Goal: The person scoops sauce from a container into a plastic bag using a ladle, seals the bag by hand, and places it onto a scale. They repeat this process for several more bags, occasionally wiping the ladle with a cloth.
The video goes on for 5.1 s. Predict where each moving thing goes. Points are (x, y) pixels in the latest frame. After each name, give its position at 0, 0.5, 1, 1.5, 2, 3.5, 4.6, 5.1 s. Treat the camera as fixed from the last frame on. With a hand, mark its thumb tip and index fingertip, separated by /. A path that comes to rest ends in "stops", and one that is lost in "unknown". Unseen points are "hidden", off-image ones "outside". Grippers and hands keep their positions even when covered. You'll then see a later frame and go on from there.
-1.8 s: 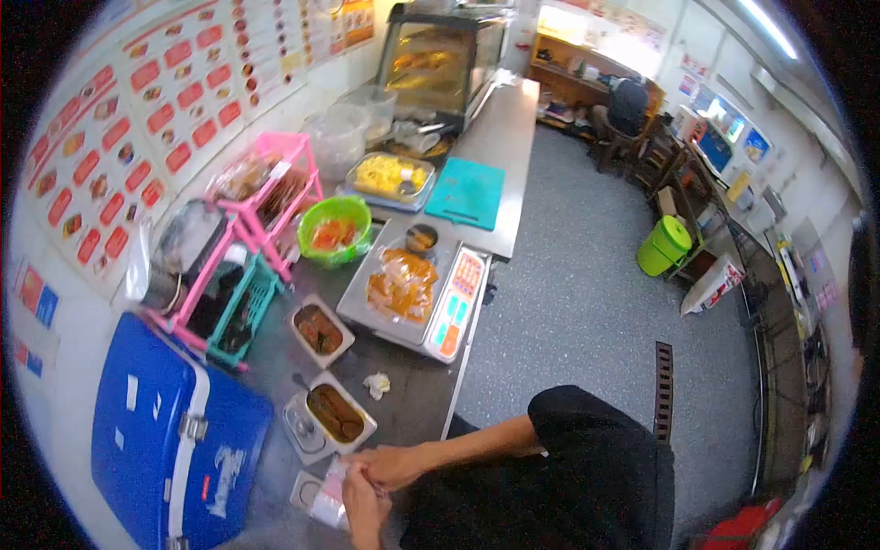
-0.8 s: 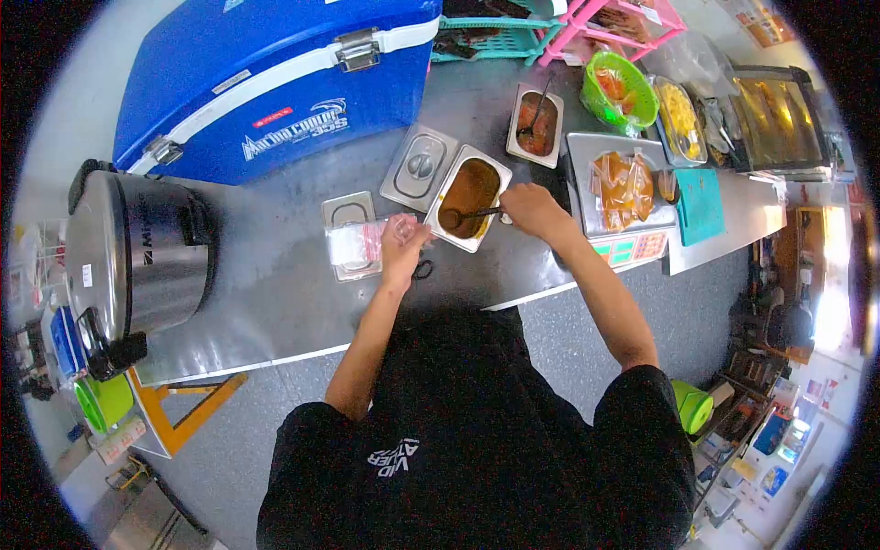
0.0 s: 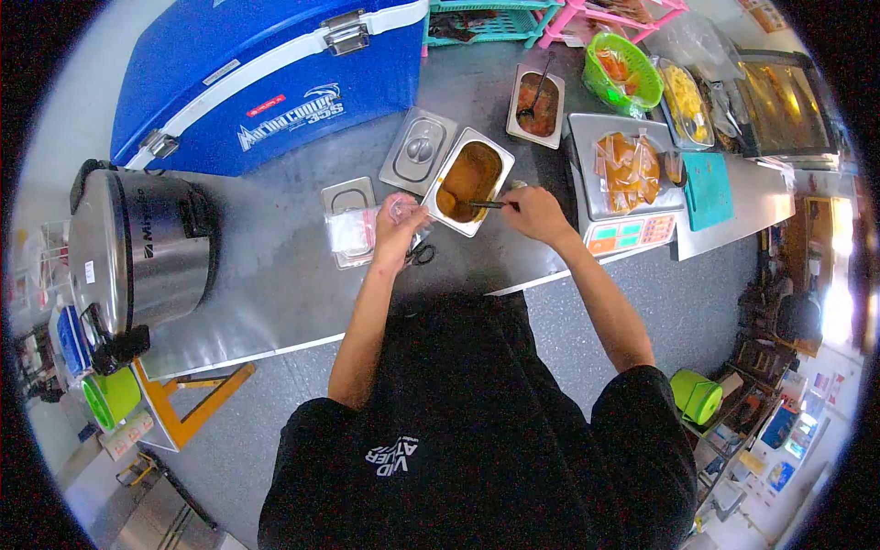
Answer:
black ladle: (483, 205) (491, 201) (505, 177) (500, 178) (514, 162) (542, 140) (543, 131) (545, 129)
small clear zip bag: (400, 209) (386, 211) (400, 187) (412, 173) (425, 161) (489, 143) stops
left hand: (425, 210)/(414, 199) (412, 208)/(393, 198) (428, 193)/(408, 173) (433, 183)/(419, 158) (436, 169)/(428, 151) (520, 152)/(510, 120) (520, 144)/(508, 114) (516, 145)/(501, 129)
right hand: (506, 207)/(504, 205) (523, 215)/(519, 214) (541, 200)/(538, 199) (534, 199)/(534, 198) (556, 189)/(556, 186) (585, 171)/(586, 164) (594, 163)/(596, 152) (596, 163)/(598, 151)

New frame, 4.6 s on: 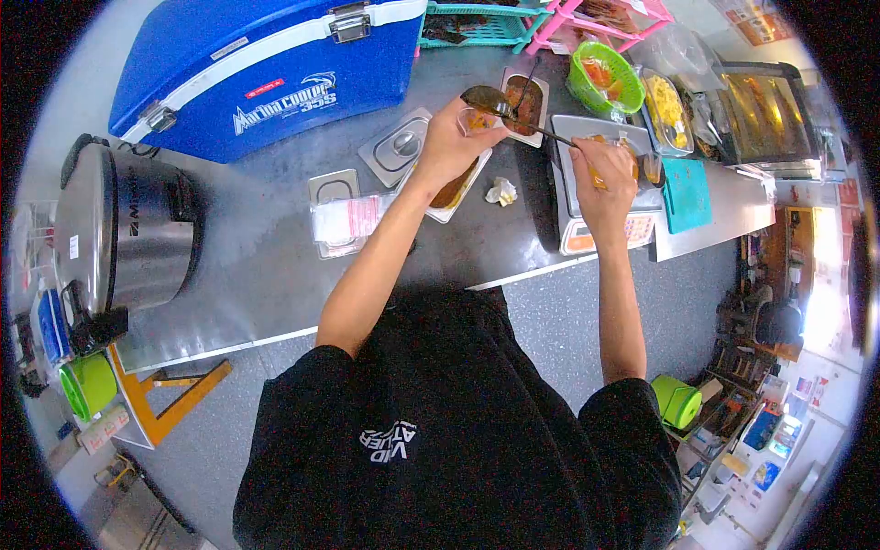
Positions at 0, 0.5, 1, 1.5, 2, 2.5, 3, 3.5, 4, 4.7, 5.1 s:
black ladle: (527, 125) (529, 123) (528, 122) (504, 137) (488, 173) (446, 162) stops
small clear zip bag: (477, 124) (473, 127) (464, 132) (441, 146) (434, 181) (466, 148) (486, 163) (506, 234) (591, 157) (585, 149) (585, 149)
left hand: (505, 133)/(495, 106) (501, 136)/(487, 121) (486, 141)/(472, 125) (461, 151)/(449, 137) (466, 175)/(468, 140) (466, 142)/(476, 135) (487, 145)/(494, 146) (509, 224)/(511, 218) (419, 201)/(422, 199) (391, 225)/(385, 211) (356, 206)/(356, 206)
right hand: (575, 151)/(577, 140) (577, 151)/(578, 140) (565, 152)/(565, 141) (543, 161)/(541, 152) (515, 164)/(519, 153) (522, 120)/(519, 117) (544, 158)/(544, 156) (561, 238)/(562, 237) (610, 159)/(604, 158) (506, 227)/(507, 224) (497, 231)/(498, 227)

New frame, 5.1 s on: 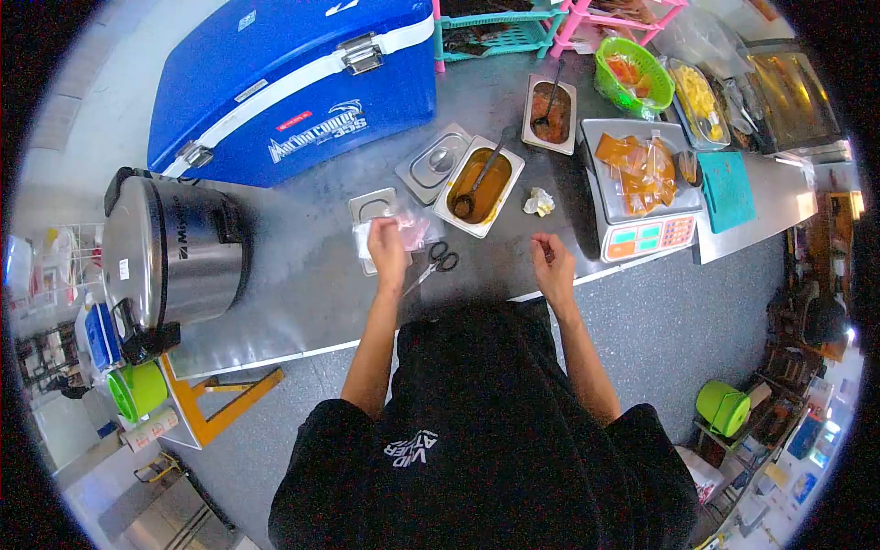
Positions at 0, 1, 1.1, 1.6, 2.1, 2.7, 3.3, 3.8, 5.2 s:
black ladle: (483, 175) (483, 175) (483, 175) (483, 175) (483, 175) (483, 175) (483, 175) (483, 175) (517, 189)
steel container of orange sauce: (478, 186) (478, 186) (478, 186) (478, 186) (478, 186) (478, 186) (478, 186) (478, 186) (497, 191)
small clear zip bag: (408, 230) (414, 246) (431, 248) (453, 284) (472, 285) (470, 276) (470, 254) hidden (436, 223)
left hand: (395, 225)/(395, 225) (395, 220)/(395, 209) (405, 240)/(418, 239) (456, 271)/(448, 284) (470, 282)/(466, 287) (470, 284)/(462, 285) (472, 269)/(470, 229) (468, 283)/(487, 249) (455, 217)/(443, 210)
right hand: (533, 244)/(534, 240) (434, 248)/(429, 251) (447, 237)/(440, 240) (448, 299)/(456, 278) (470, 299)/(474, 284) (479, 284)/(487, 284) (472, 272)/(469, 259) (462, 286)/(459, 271) (542, 205)/(545, 202)

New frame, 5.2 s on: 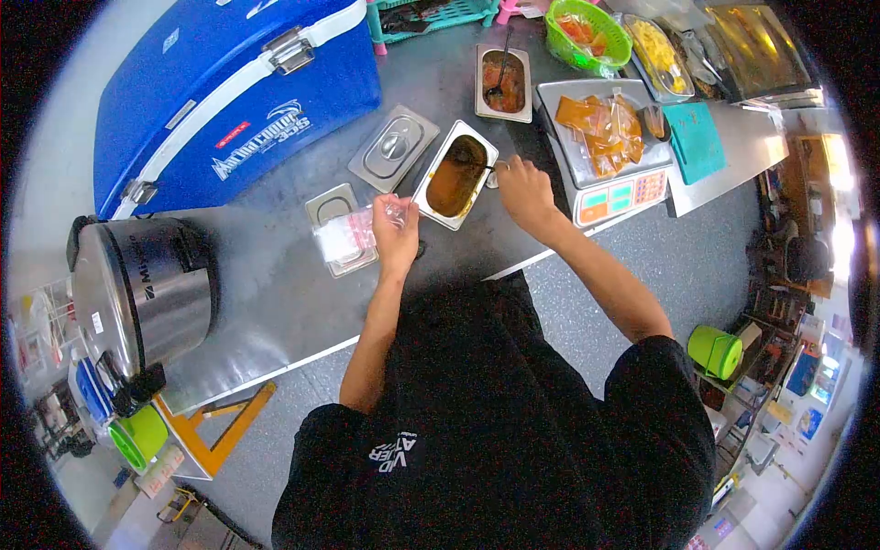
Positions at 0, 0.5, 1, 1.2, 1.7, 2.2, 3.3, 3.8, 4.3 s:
black ladle: (477, 165) (462, 202) (458, 196) (466, 189) (479, 163) (481, 157) (504, 122) (502, 118) (503, 114)
steel container of orange sauce: (455, 175) (444, 174) (431, 186) stops
small clear zip bag: (396, 214) (385, 214) (371, 220) (367, 225) (368, 182) (382, 160) (448, 130) (448, 123) (450, 120)
left hand: (415, 205)/(401, 200) (406, 206)/(392, 201) (391, 210)/(378, 202) (385, 216)/(376, 207) (395, 181)/(378, 165) (389, 165)/(381, 148) (467, 134)/(451, 110) (469, 128)/(454, 106) (472, 124)/(459, 103)
right hand: (505, 180)/(508, 176) (482, 205)/(485, 205) (488, 208)/(493, 211) (496, 206)/(500, 208) (512, 186)/(514, 187) (513, 179)/(515, 181) (542, 149)/(545, 148) (543, 146)/(547, 140) (545, 143)/(550, 137)

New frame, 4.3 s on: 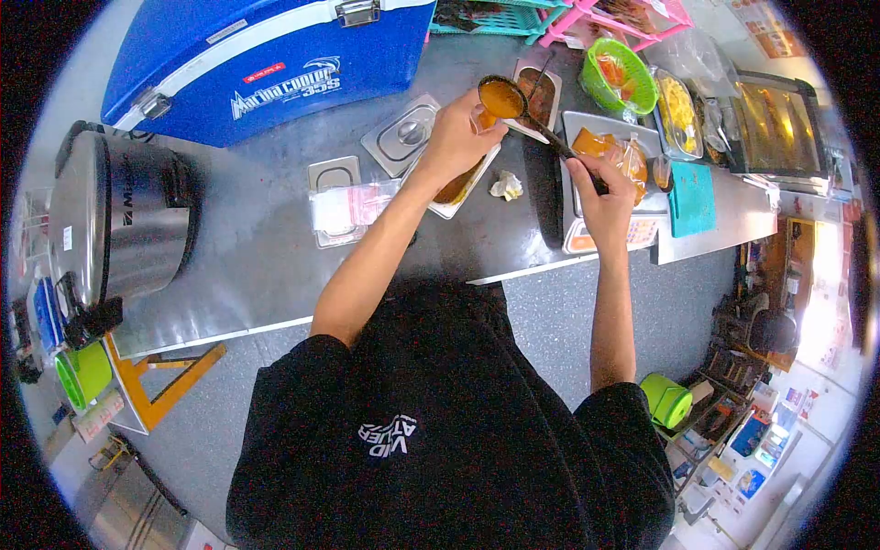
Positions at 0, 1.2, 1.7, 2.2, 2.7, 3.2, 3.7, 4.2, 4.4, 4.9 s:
black ladle: (539, 128) (551, 112) (538, 124) (533, 122) (503, 166) (479, 160) (454, 154) stops
small clear zip bag: (485, 120) (490, 108) (481, 116) (471, 127) (407, 156) (437, 158) (484, 145) (500, 223) (502, 236) (597, 146)
left hand: (506, 129)/(499, 106) (506, 123)/(494, 108) (501, 127)/(491, 110) (486, 134)/(477, 118) (432, 143)/(434, 112) (471, 162)/(485, 91) (484, 133)/(446, 63) (517, 216)/(455, 105) (501, 214)/(437, 121) (247, 293)/(226, 310)
right hand: (570, 165)/(576, 161) (591, 154)/(602, 144) (573, 162)/(580, 150) (564, 165)/(570, 155) (535, 184)/(540, 179) (482, 143)/(481, 132) (537, 142)/(533, 139) (539, 229)/(538, 223) (549, 240)/(547, 236) (620, 160)/(616, 156)

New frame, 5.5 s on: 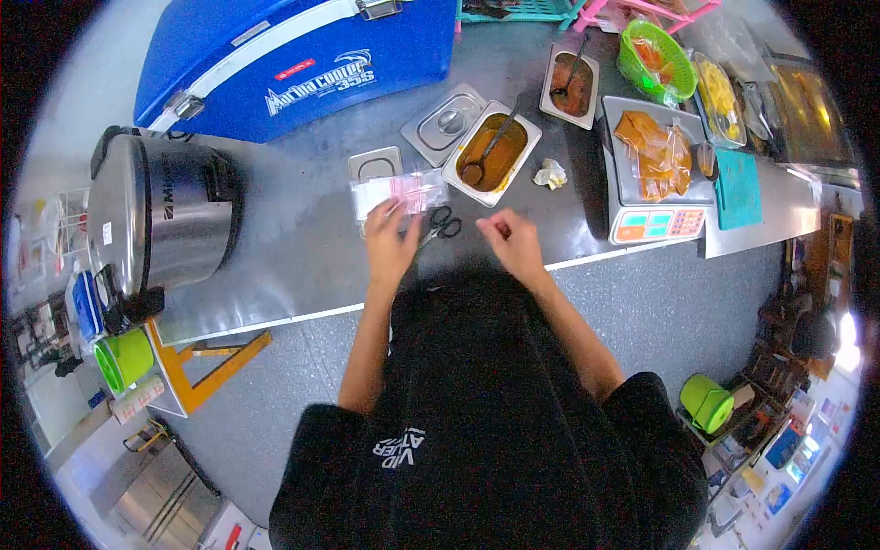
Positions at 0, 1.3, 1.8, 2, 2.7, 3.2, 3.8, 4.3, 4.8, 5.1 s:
black ladle: (491, 144) (491, 144) (491, 144) (491, 144) (491, 144) (491, 144) (494, 152) (533, 153) (508, 195) (509, 188)
steel container of orange sauce: (492, 153) (492, 153) (492, 153) (492, 153) (492, 153) (492, 153) (489, 151) (508, 161) (507, 162) (498, 154)
small clear zip bag: hidden (492, 237) (484, 249) (488, 256) (488, 219) (455, 200) (427, 184) (447, 187) (443, 189) (432, 182)
left hand: (418, 223)/(404, 202) (487, 227)/(472, 240) (489, 251)/(481, 256) (491, 257)/(477, 266) (488, 235)/(497, 196) (481, 245)/(503, 215) (449, 179)/(439, 171) (469, 184)/(457, 175) (465, 186)/(452, 175) (452, 177)/(440, 167)
right hand: (482, 224)/(490, 227) (485, 260)/(500, 235) (494, 275)/(501, 253) (508, 274)/(515, 267) (492, 236)/(494, 235) (475, 251)/(468, 223) (509, 127)/(523, 119) (561, 173)/(564, 166) (533, 203)/(537, 205) (544, 202)/(539, 204)

